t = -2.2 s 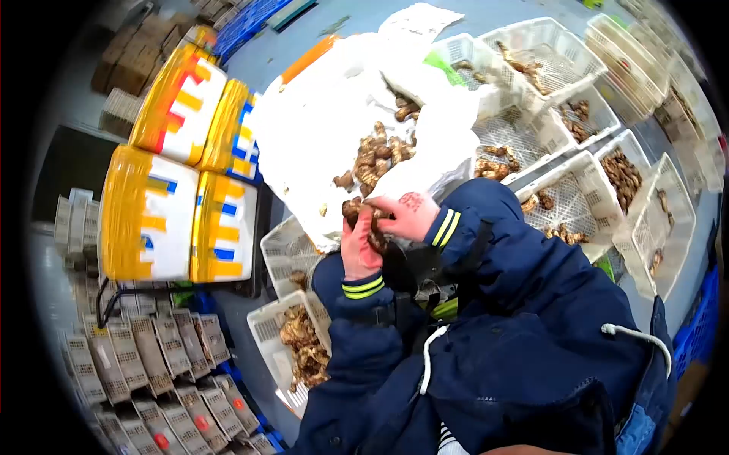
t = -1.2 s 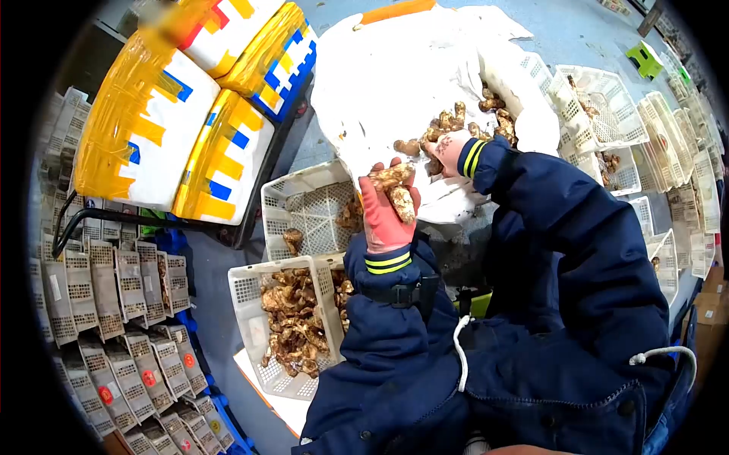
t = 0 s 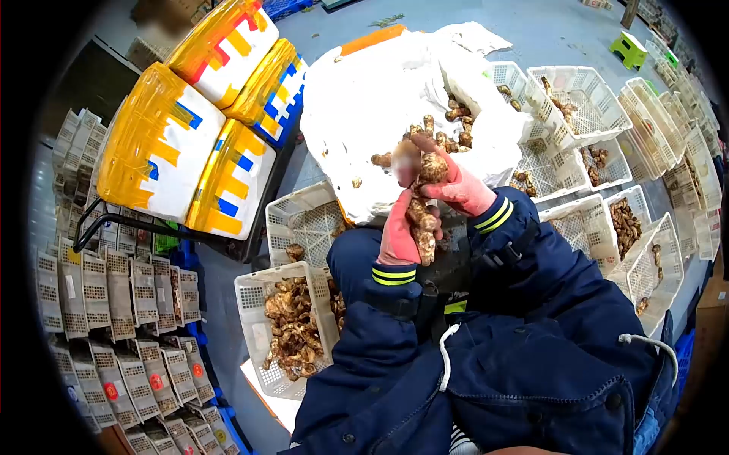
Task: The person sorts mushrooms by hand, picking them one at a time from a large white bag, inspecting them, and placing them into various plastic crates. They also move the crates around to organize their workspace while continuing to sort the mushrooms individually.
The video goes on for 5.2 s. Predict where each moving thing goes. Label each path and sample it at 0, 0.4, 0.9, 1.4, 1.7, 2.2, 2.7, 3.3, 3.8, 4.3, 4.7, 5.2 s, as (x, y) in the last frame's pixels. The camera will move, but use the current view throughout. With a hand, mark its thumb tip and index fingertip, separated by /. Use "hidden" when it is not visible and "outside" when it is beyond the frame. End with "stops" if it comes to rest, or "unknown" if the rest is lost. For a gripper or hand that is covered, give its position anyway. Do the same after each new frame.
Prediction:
handful of stubby mushrooms: (423, 227) (435, 233) (433, 240) (408, 234) (411, 228) (423, 221) (428, 219) (428, 220) (429, 220) (445, 203) (429, 211) (397, 213)
medium round-capped mushroom: (431, 171) (427, 173) (429, 175) (569, 166) (567, 199) (558, 190) (560, 195) (567, 199) (561, 197) (541, 161) (420, 137) (390, 172)
left hand: (403, 190)/(424, 191) (417, 193)/(439, 193) (416, 196)/(441, 203) (390, 195)/(411, 195) (396, 190)/(415, 191) (409, 182)/(429, 184) (415, 181)/(432, 182) (417, 183)/(432, 183) (418, 184)/(433, 183) (435, 175)/(437, 169) (414, 178)/(418, 172) (350, 194)/(370, 185)
right hand: (427, 188)/(413, 137) (433, 188)/(418, 148) (444, 179)/(423, 148) (579, 166)/(573, 149) (577, 197)/(576, 181) (587, 186)/(573, 175) (578, 190)/(573, 177) (590, 191)/(571, 173) (581, 192)/(570, 177) (558, 160)/(548, 145) (444, 138)/(442, 112) (428, 191)/(417, 184)

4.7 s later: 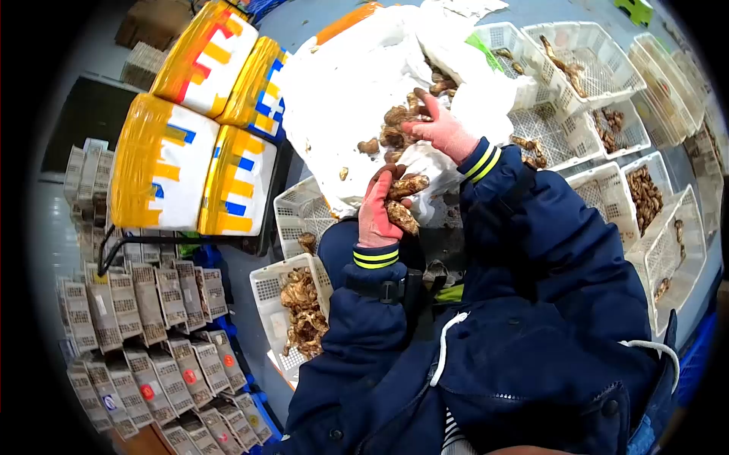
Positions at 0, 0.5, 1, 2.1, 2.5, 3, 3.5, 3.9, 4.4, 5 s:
handful of stubby mushrooms: (404, 202) (372, 208) (366, 223) (347, 219) (368, 220) (375, 215) (369, 217) (380, 217) (381, 227) (385, 225)
medium round-capped mushroom: (399, 119) (373, 161) stops
small brown mushrooms: hidden hidden (383, 164) (360, 129) (476, 132) hidden hidden hidden hidden hidden
short brown mushroom: hidden hidden hidden hidden hidden hidden hidden (396, 85) (551, 146) hidden
left hand: (384, 171)/(390, 162) (324, 193)/(343, 182) (339, 202)/(348, 194) (318, 198)/(331, 191) (340, 192)/(354, 187) (351, 187)/(360, 184) (347, 191)/(359, 186) (358, 187)/(370, 186) (361, 196)/(372, 195) (365, 193)/(378, 192)
right hand: (408, 124)/(409, 94) (397, 183)/(389, 176) (388, 175)/(385, 165) (362, 124)/(352, 108) (484, 137)/(472, 101) (646, 116)/(639, 110) (406, 95)/(413, 82) (399, 78)/(394, 65) (559, 152)/(553, 123) (487, 62)/(480, 62)

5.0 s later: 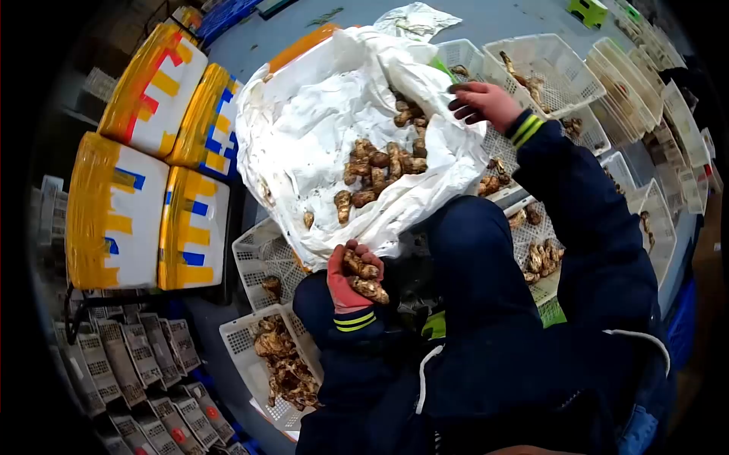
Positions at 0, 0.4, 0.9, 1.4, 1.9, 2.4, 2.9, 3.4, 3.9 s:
handful of stubby mushrooms: (364, 278) (358, 280) (371, 277) (373, 296) (387, 304) (395, 299) (393, 306) (379, 293) (350, 269)
large long-stemmed mushroom: hidden (380, 158) (358, 144) (344, 247) (371, 217) (374, 224) (371, 233) (336, 227) (301, 210)
left hand: (338, 246)/(352, 243) (332, 250)/(344, 247) (343, 240)/(355, 236) (351, 257)/(361, 239) (379, 263)/(388, 249) (377, 261)/(388, 250) (368, 263)/(394, 258) (346, 258)/(365, 253) (313, 237)/(331, 232)
right hand: (463, 91)/(453, 91) (384, 149)/(391, 143) (375, 117)/(367, 98) (408, 249)/(390, 231) (378, 222)/(360, 188) (386, 231)/(368, 183) (387, 248)/(360, 205) (359, 21)/outside (333, 100)/(315, 85)

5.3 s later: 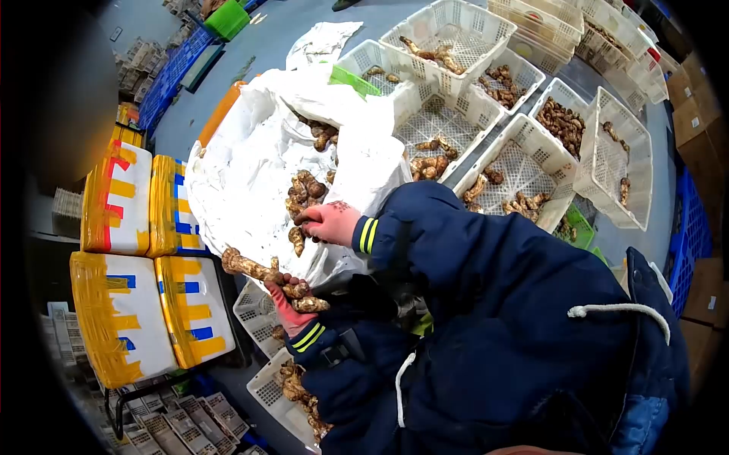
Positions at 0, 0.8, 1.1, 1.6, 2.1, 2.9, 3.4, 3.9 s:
handful of stubby mushrooms: (303, 297) (305, 297) (305, 296) (313, 296) (333, 289) (318, 292) (310, 297) (304, 298)
large long-stemmed mushroom: (252, 267) (253, 268) (254, 269) (262, 256) (301, 219) (294, 261) (285, 278) (282, 279)
left hand: (265, 279)/(279, 275) (268, 280)/(282, 275) (268, 282)/(281, 275) (281, 273)/(285, 265) (311, 259)/(307, 251) (280, 270)/(289, 252) (275, 281)/(276, 267) (260, 293)/(268, 272)
right hand: (304, 226)/(300, 220) (304, 227)/(303, 222) (306, 225)/(301, 221) (302, 225)/(297, 222) (295, 230)/(295, 227) (305, 273)/(299, 255) (297, 274)/(278, 249) (302, 247)/(295, 236)

